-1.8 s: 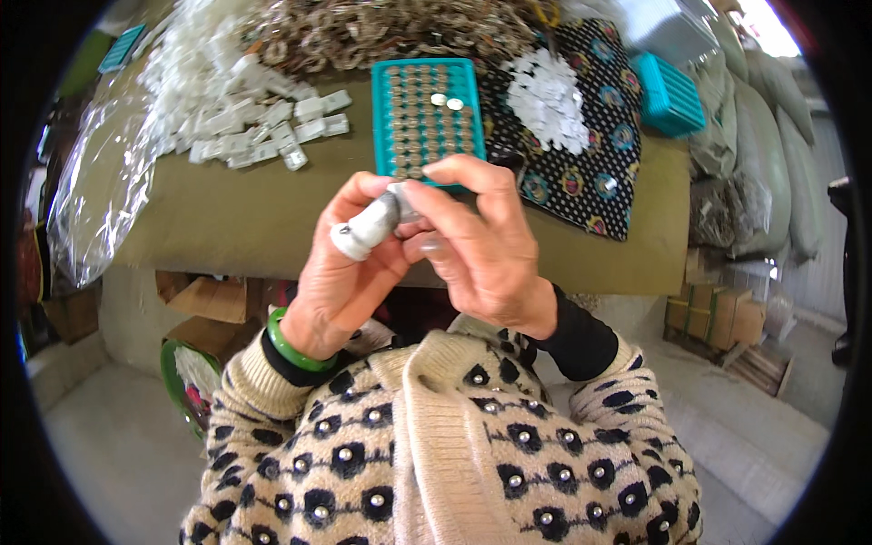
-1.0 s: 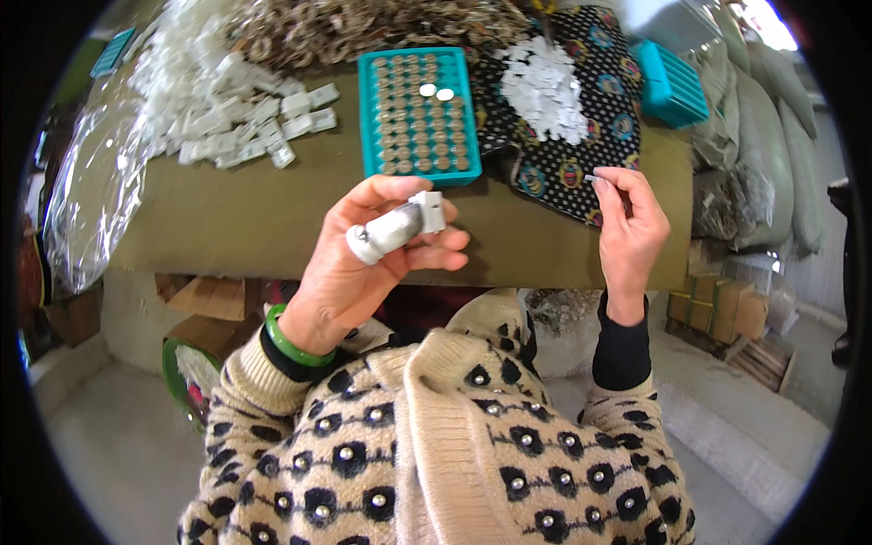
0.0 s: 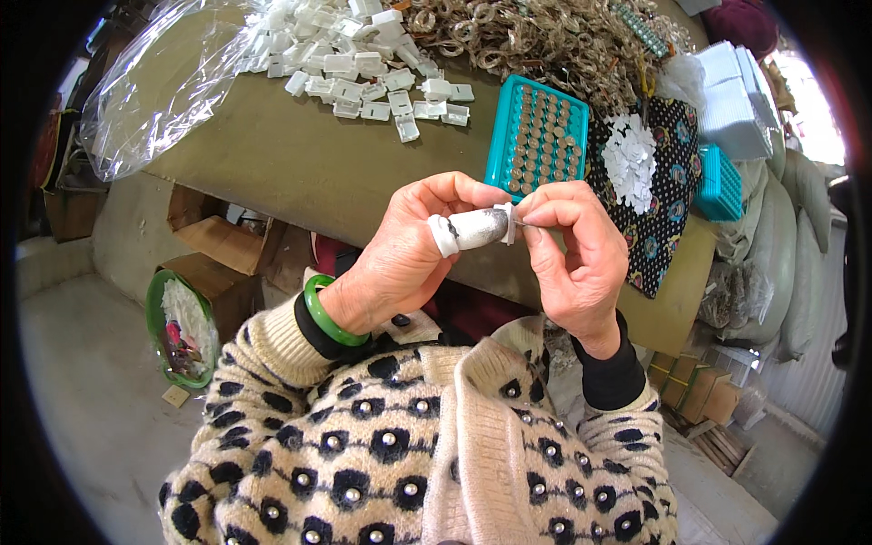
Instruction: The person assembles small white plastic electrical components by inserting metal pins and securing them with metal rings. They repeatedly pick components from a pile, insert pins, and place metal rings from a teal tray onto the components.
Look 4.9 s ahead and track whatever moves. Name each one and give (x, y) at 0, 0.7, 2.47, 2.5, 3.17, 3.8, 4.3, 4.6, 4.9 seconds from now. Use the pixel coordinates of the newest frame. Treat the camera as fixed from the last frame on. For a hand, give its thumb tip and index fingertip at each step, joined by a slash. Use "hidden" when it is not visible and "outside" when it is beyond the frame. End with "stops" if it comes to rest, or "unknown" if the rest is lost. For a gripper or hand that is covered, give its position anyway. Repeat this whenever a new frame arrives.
white plastic battery case: (505, 223) (393, 155) hidden hidden hidden hidden hidden hidden hidden
white plastic battery case: hidden hidden (372, 114) (373, 114) (372, 96) (386, 124) (403, 133) (418, 128) (428, 130)
coiled wire light string: hidden (440, 216) (426, 167) (427, 168) hidden hidden hidden (442, 186) hidden
coiled wire light string: hidden hidden (492, 33) (494, 32) (484, 143) (510, 183) (512, 189) (481, 162) (504, 210)
left hand: (486, 222)/(492, 197) (384, 152)/(397, 135) (388, 119)/(395, 111) (389, 118)/(396, 110) (394, 111)/(400, 97) (405, 139)/(420, 124) (407, 145)/(441, 134) (426, 148)/(446, 123) (427, 153)/(452, 119)
right hand: (528, 229)/(535, 219) (429, 106)/(436, 103) (507, 31)/(484, 28) (515, 33)/(488, 27) (479, 166)/(474, 141) (470, 173)/(471, 161) (477, 184)/(480, 172) (480, 168)/(485, 158) (487, 160)/(493, 154)

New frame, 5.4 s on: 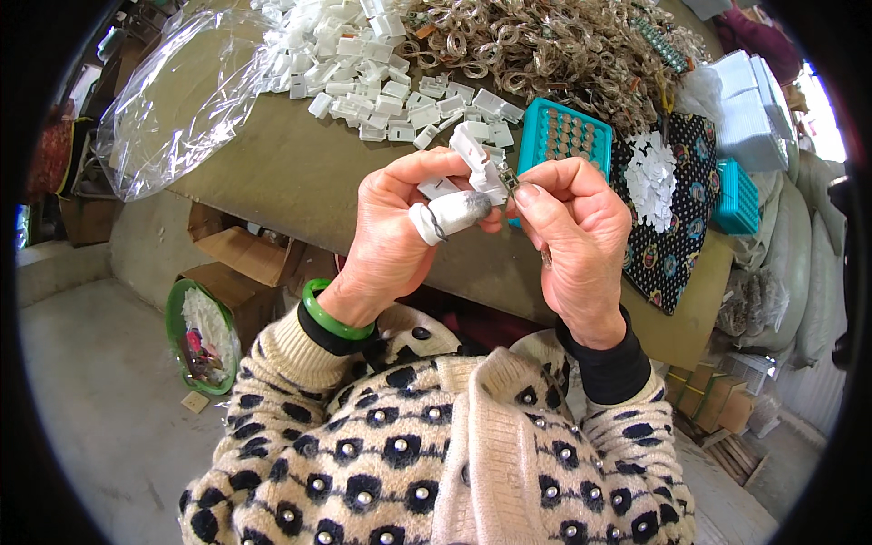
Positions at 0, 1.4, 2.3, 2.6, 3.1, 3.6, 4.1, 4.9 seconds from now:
white plastic battery case: (437, 188) (436, 202) (446, 214) (450, 218) (417, 213) (444, 219) (415, 188) (461, 236)
white plastic battery case: (478, 162) (480, 169) (467, 171) (471, 172) (460, 171) (467, 173) (453, 160) (503, 226)
coiled wire light string: (544, 249) hidden (537, 244) (537, 240) (527, 245) hidden hidden (470, 303)
left hand: (472, 200)/(472, 155) (481, 190)/(469, 177) (459, 192)/(463, 178) (457, 178)/(476, 158) (468, 195)/(450, 153) (444, 179)/(470, 161) (450, 177)/(468, 142) (494, 239)/(506, 219)
right hand: (525, 192)/(529, 188) (521, 203)/(516, 192) (508, 208)/(517, 209) (496, 213)/(511, 214) (506, 198)/(514, 202) (497, 198)/(503, 206) (503, 214)/(492, 198) (605, 160)/(610, 157)

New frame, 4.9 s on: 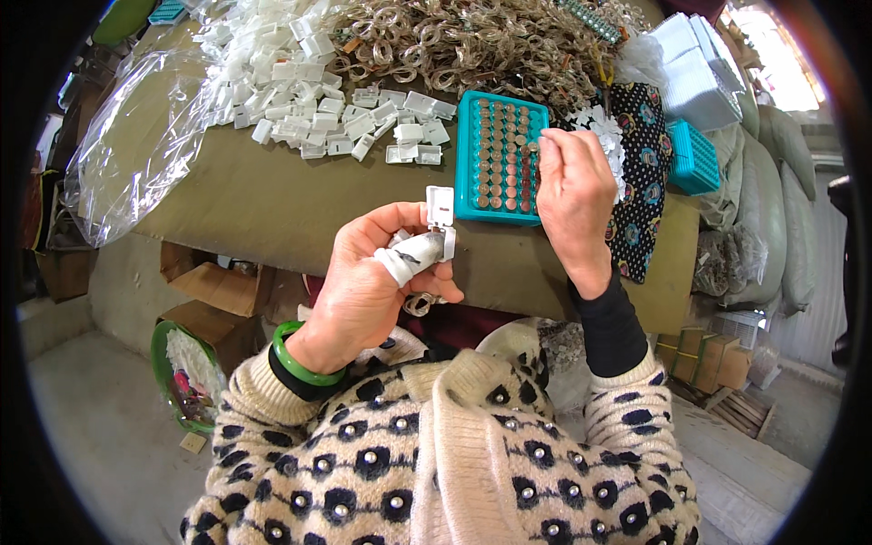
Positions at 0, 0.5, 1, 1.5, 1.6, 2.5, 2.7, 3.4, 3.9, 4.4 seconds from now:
white plastic battery case: (401, 238) (416, 204) (415, 200) (414, 200) (412, 196) (412, 197) (411, 196) (411, 199) (416, 212) (413, 219)
white plastic battery case: (441, 222) (448, 199) (453, 185) (448, 186) (445, 182) (442, 182) (441, 181) (450, 175) (460, 185) (462, 197)
coiled wire light string: (420, 302) (426, 265) (437, 263) (432, 264) (430, 260) (429, 258) (428, 258) (440, 260) (446, 271) (446, 288)
stack of button batteries: hidden (534, 162) (530, 153) (530, 153) (527, 153) (536, 157) (540, 146) (534, 144) (464, 202) hidden
left hand: (432, 236)/(445, 214) (448, 208)/(443, 196) (443, 199)/(448, 183) (437, 199)/(444, 183) (436, 195)/(443, 180) (433, 194)/(439, 179) (430, 195)/(439, 179) (439, 199)/(444, 170) (459, 217)/(458, 182) (454, 225)/(455, 203)
right hand: (542, 141)/(546, 137) (552, 152)/(549, 142) (538, 158)/(530, 147) (538, 159)/(533, 150) (537, 159)/(529, 148) (545, 162)/(544, 153) (549, 152)/(543, 143) (540, 146)/(539, 139) (477, 203)/(474, 188) (512, 213)/(502, 199)

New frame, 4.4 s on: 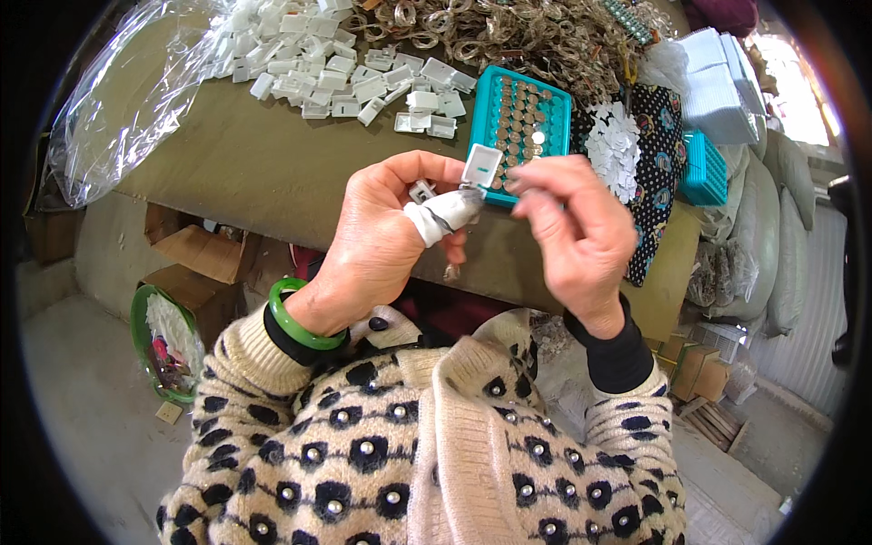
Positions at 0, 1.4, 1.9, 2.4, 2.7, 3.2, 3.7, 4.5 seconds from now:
white plastic battery case: (478, 174) (478, 167) (483, 178) (488, 174) (501, 181) (494, 189) (484, 201) (421, 162)
coiled wire light string: (451, 270) (457, 267) (454, 269) (460, 263) (473, 267) (484, 270) (476, 277) hidden
left hand: (467, 204)/(469, 181) (451, 187)/(467, 163) (456, 204)/(470, 182) (453, 183)/(473, 166) (465, 187)/(477, 170) (453, 189)/(460, 166) (451, 184)/(467, 195) (395, 178)/(403, 142)
right hand: (528, 197)/(522, 182) (490, 179)/(500, 169) (491, 189)/(489, 142) (504, 155)/(505, 122) (514, 167)/(519, 146) (486, 210)/(483, 161) (466, 214)/(471, 173) (619, 199)/(622, 188)

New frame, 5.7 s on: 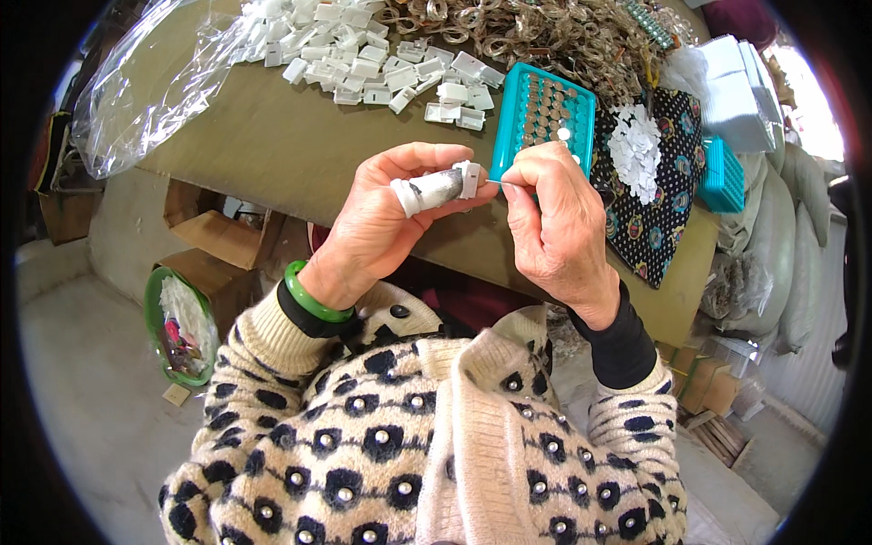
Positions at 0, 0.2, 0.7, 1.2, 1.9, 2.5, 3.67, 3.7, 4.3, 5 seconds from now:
white plastic battery case: (467, 180) (468, 182) (466, 179) (449, 186) hidden hidden (441, 175) (443, 177) hidden hidden
white plastic battery case: hidden hidden hidden hidden (478, 103) (438, 117) (430, 97) (432, 98) (438, 104) (450, 117)
coiled wire light string: hidden hidden hidden hidden hidden hidden (568, 80) (567, 88) (531, 160) hidden
left hand: (446, 178)/(464, 149) (445, 179)/(460, 152) (444, 174)/(464, 152) (441, 160)/(464, 147) (447, 131)/(456, 106) (439, 146)/(443, 125) (438, 113)/(459, 107) (441, 114)/(462, 110) (441, 129)/(444, 110) (462, 153)/(450, 128)
right hand: (504, 189)/(515, 181) (495, 186)/(503, 178) (490, 184)/(496, 176) (503, 141)/(509, 145) (487, 117)/(495, 126) (558, 20)/outside (578, 64)/(585, 54) (573, 77)/(583, 66) (526, 174)/(541, 127) (494, 177)/(491, 165)

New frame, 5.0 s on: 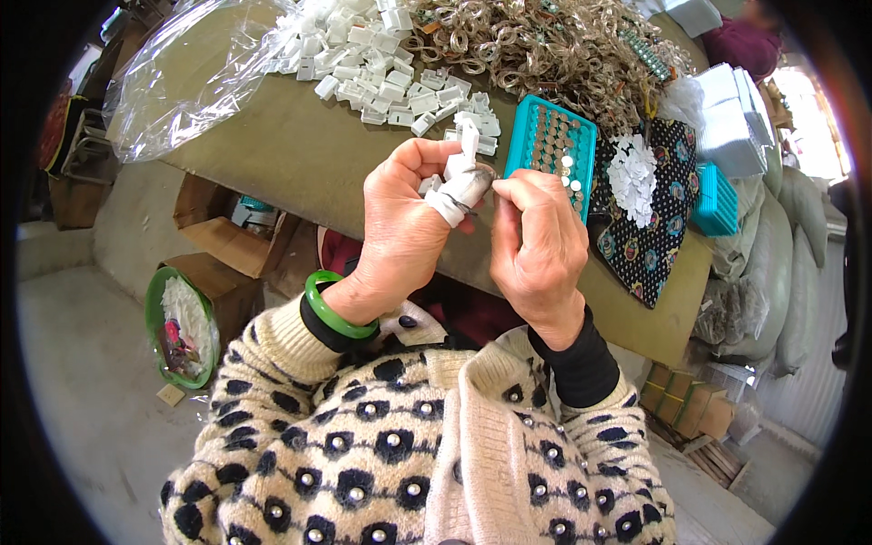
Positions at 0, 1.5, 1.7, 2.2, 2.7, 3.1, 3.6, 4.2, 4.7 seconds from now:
white plastic battery case: hidden (451, 194) (448, 194) (434, 191) (459, 213) (459, 212) (461, 208) (454, 207) (474, 245)
white plastic battery case: (467, 142) (499, 166) (498, 164) (502, 162) (484, 155) (481, 156) (479, 149) (509, 180) (505, 195)
coiled wire light string: hidden (515, 194) (507, 188) hidden hidden hidden hidden hidden (496, 255)
left hand: (476, 174)/(466, 151) (492, 202)/(490, 162) (492, 199)/(490, 165) (488, 194)/(483, 167) (479, 174)/(480, 155) (475, 171)/(477, 164) (464, 149)/(487, 137) (500, 213)/(504, 196) (486, 209)/(501, 192)
right hand: (503, 197)/(502, 185) (522, 202)/(522, 201) (520, 202)/(522, 193) (511, 209)/(504, 192) (503, 193)/(512, 183) (513, 188)/(517, 186) (500, 198)/(514, 182) (511, 193)/(512, 185) (578, 183)/(582, 176)

